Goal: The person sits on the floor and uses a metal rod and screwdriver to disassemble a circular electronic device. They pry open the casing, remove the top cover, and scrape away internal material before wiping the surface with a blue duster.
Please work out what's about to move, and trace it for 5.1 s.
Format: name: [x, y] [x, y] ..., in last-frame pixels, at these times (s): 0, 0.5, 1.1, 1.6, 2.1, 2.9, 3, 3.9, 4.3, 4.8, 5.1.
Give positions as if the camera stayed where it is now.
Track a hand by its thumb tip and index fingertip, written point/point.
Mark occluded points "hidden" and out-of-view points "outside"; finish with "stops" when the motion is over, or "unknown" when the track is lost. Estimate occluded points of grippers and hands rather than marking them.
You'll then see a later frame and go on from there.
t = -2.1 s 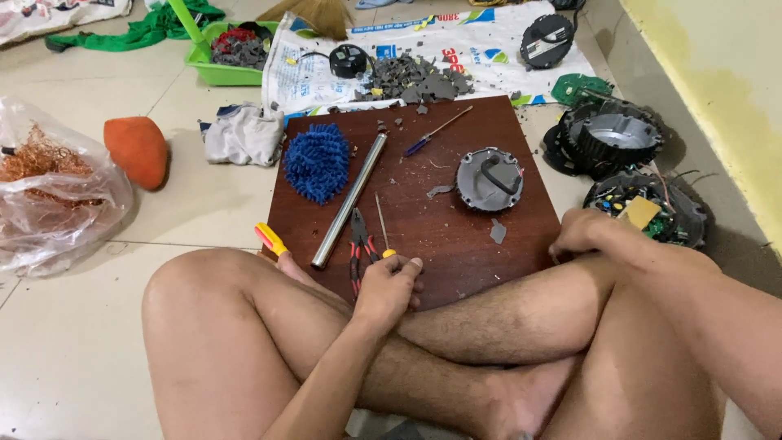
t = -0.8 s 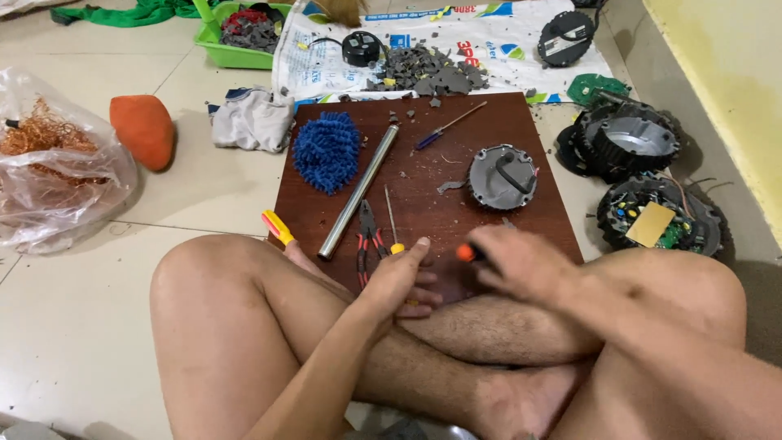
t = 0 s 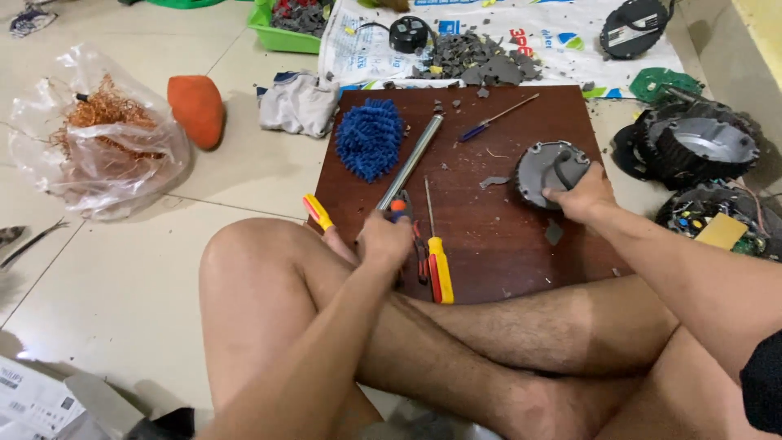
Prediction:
round grey device casing with black cable: [552, 175] [555, 185] [547, 178] [549, 185] [549, 185] [549, 185] [549, 185] [551, 240] [551, 249] [548, 242] [546, 248]
orange and blue handled screwdriver: [398, 210] [398, 215] [381, 226] stops
thin blue-handled screwdriver: [496, 117] [496, 117] [496, 117] [496, 112] [469, 137] [462, 276] [488, 260] [478, 273] [486, 277] [494, 282] [482, 277]
left hand: [402, 217]/[393, 220] [396, 233]/[387, 230] [439, 239]/[418, 226] [446, 237]/[436, 228] [450, 232]/[439, 223] [455, 268]/[466, 271] [466, 246]/[484, 274] [468, 295]/[466, 290] [488, 277]/[490, 280] [488, 325]/[489, 294] [479, 290]/[487, 295]
right hand: [543, 191]/[595, 165] [571, 201]/[598, 199] [569, 168]/[572, 149] [469, 160]/[466, 137] [464, 173]/[472, 172] [545, 157]/[569, 144] [552, 142]/[627, 136] [538, 241]/[562, 216] [534, 246]/[550, 217] [538, 242]/[564, 205] [537, 246]/[568, 209]

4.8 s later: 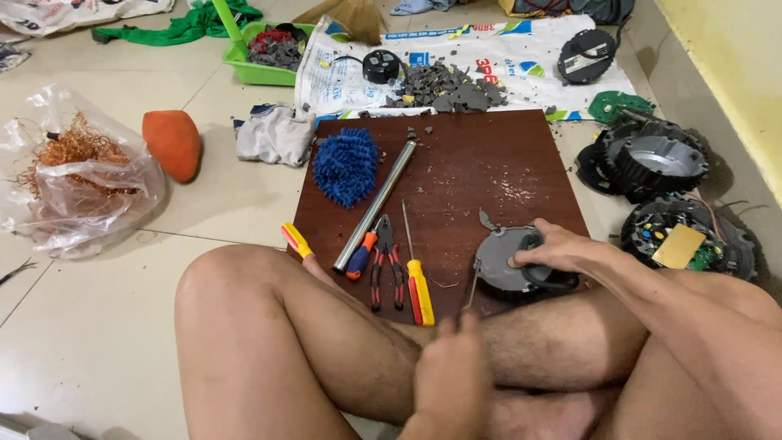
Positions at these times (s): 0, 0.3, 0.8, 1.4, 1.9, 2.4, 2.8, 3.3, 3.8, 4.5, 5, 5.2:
round grey device casing with black cable: [520, 260] [519, 266] [505, 265] [522, 266] [535, 264] [530, 266] [525, 269] [522, 269] [518, 269] [517, 266] [511, 259] [520, 256]
thin blue-handled screwdriver: [470, 303] [458, 299] [467, 301] [479, 304] [499, 299] [482, 305] [478, 286] [473, 263] [468, 290] [463, 292] [471, 292] [474, 292]
left hand: [467, 347]/[467, 315] [456, 312]/[465, 316] [431, 313]/[431, 313] [471, 334]/[478, 328] [502, 318]/[506, 306] [480, 321]/[485, 326] [497, 288]/[503, 282] [465, 281]/[467, 272] [459, 314]/[464, 297] [444, 324]/[452, 322] [470, 319]/[472, 312] [469, 334]/[480, 323]
right hand: [511, 261]/[534, 224] [511, 265]/[539, 228] [480, 232]/[489, 223] [502, 236]/[512, 218] [532, 232]/[548, 228] [509, 236]/[518, 218] [522, 235]/[530, 236] [509, 240]/[517, 245] [506, 249]/[516, 250] [500, 255]/[531, 235] [494, 252]/[505, 211] [504, 246]/[520, 216]

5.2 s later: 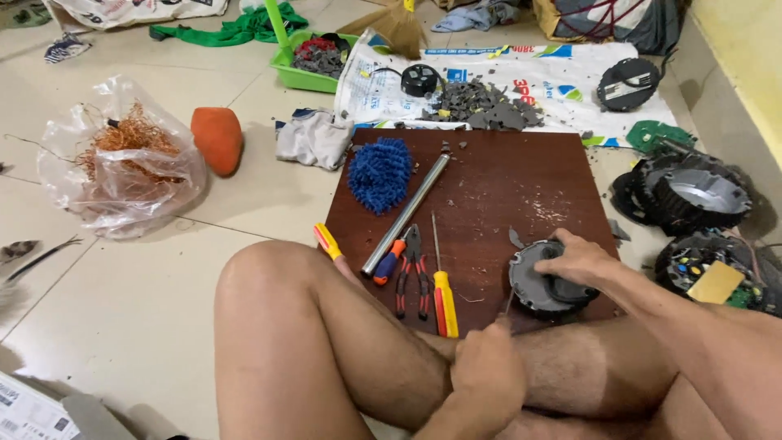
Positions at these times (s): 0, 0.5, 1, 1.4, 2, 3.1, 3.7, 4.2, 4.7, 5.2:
round grey device casing with black cable: [551, 277] [555, 287] [558, 285] [552, 287] [551, 287] [556, 288] [564, 288] [557, 291] [556, 291] [548, 291]
left hand: [497, 350]/[507, 340] [505, 331]/[507, 318] [520, 340]/[524, 329] [494, 320]/[502, 322] [500, 334]/[501, 329] [518, 344]/[518, 326] [483, 317]/[495, 309] [516, 321]/[515, 322] [511, 301]/[506, 303] [489, 321]/[490, 315]
right hand: [535, 266]/[552, 238] [543, 272]/[573, 245] [543, 270]/[572, 244] [537, 277]/[564, 254] [536, 279]/[559, 249] [546, 272]/[567, 260] [551, 275]/[574, 250] [526, 279]/[544, 253] [525, 283]/[537, 246] [537, 281]/[534, 261]

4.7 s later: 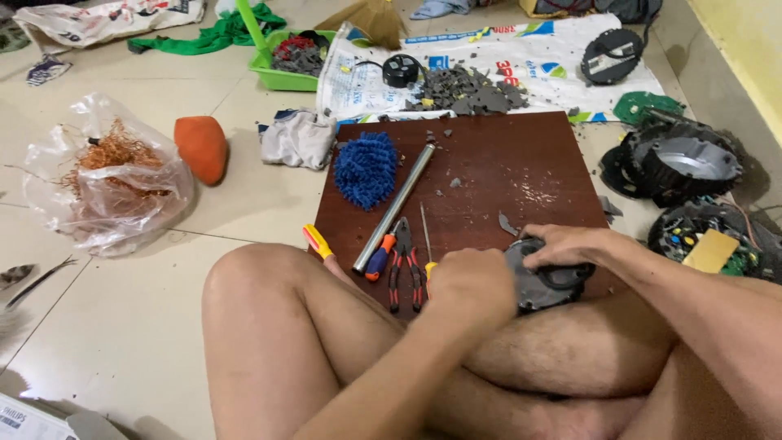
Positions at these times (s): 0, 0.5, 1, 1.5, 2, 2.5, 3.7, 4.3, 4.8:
thin blue-handled screwdriver: hidden hidden [499, 305] [498, 295] [497, 286] [486, 291] hidden [509, 307] [519, 307]
left hand: [495, 287]/[491, 290] [473, 309]/[476, 302] [499, 315]/[497, 306] [501, 313]/[501, 311] [495, 297]/[493, 291] [479, 302]/[483, 292] [481, 288]/[469, 291] [510, 344]/[516, 327] [524, 329]/[521, 309]
right hand: [513, 267]/[525, 229] [525, 264]/[522, 244] [533, 258]/[543, 221] [537, 249]/[555, 231] [532, 251]/[562, 233] [529, 267]/[525, 234] [523, 252]/[537, 236] [530, 249]/[545, 238] [539, 242]/[557, 231]

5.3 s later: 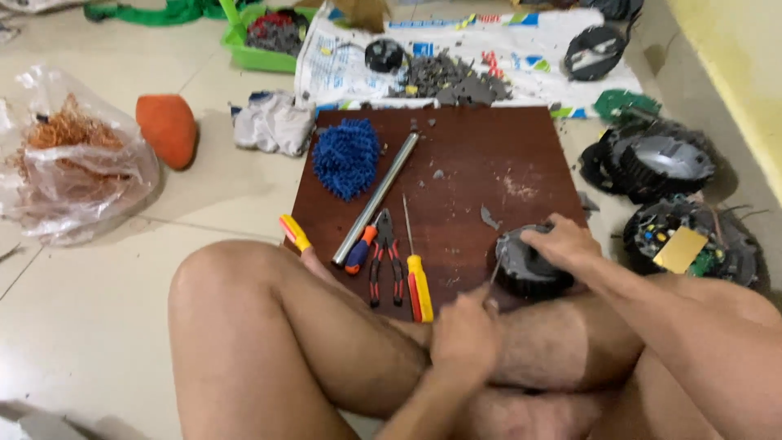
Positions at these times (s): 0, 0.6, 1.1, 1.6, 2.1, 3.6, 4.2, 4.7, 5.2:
round grey device casing with black cable: [534, 260] [529, 267] [529, 261] [534, 255] [525, 242] [544, 252] stops
thin blue-handled screwdriver: [490, 286] [498, 298] [505, 307] [502, 297] [502, 279] [491, 282] [474, 277] [455, 262] [474, 261]
long yellow and red screwdriver: [413, 258] [413, 258] [413, 258] [413, 258] [413, 258] [413, 258] [413, 258] [419, 242] [429, 228]
left hand: [489, 307]/[494, 292] [478, 294]/[467, 292] [508, 345]/[511, 338] [499, 309]/[510, 312] [488, 303]/[498, 295] [467, 292]/[466, 288] [443, 275]/[439, 270] [429, 257]/[430, 254] [450, 258]/[442, 253]
right hand: [523, 234]/[548, 218] [511, 243]/[529, 231] [516, 240]/[533, 224] [522, 229]/[544, 214] [516, 218]/[543, 208] [469, 388]/[464, 380] [463, 307]/[482, 310] [375, 305]/[384, 325] [429, 273]/[430, 274]

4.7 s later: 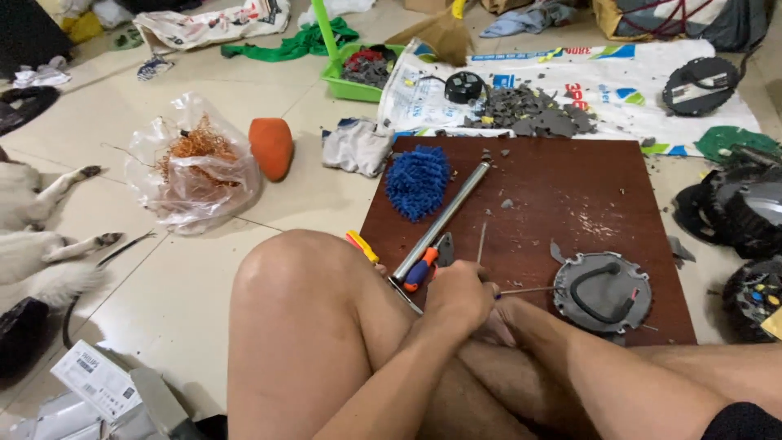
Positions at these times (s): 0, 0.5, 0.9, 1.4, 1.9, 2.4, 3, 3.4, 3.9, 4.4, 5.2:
round grey device casing with black cable: [601, 291] [601, 291] [601, 291] [601, 291] [608, 280] [606, 263] [609, 260] [611, 259] [622, 269] stops
thin blue-handled screwdriver: [511, 291] [525, 289] [513, 302] [534, 314] [532, 304] [553, 297] [543, 291] stops
long yellow and red screwdriver: [478, 269] [489, 256] [515, 243] stops
left hand: [486, 284]/[488, 281] [507, 288]/[499, 281] [489, 304]/[486, 303] [523, 321]/[517, 342] [512, 312]/[502, 313] [534, 308]/[517, 314] [535, 303]/[511, 306] [535, 305]/[512, 307] [546, 326]/[508, 298] [591, 417]/[544, 406] [536, 323]/[517, 282]
right hand: [428, 323]/[435, 344] [485, 300]/[487, 302] [473, 340]/[486, 298] [510, 338]/[508, 333] [594, 293]/[638, 264] [592, 285]/[636, 251] [598, 282]/[642, 253] [601, 282]/[646, 253] [616, 286]/[695, 255] [603, 404]/[612, 438] [575, 372]/[595, 365]

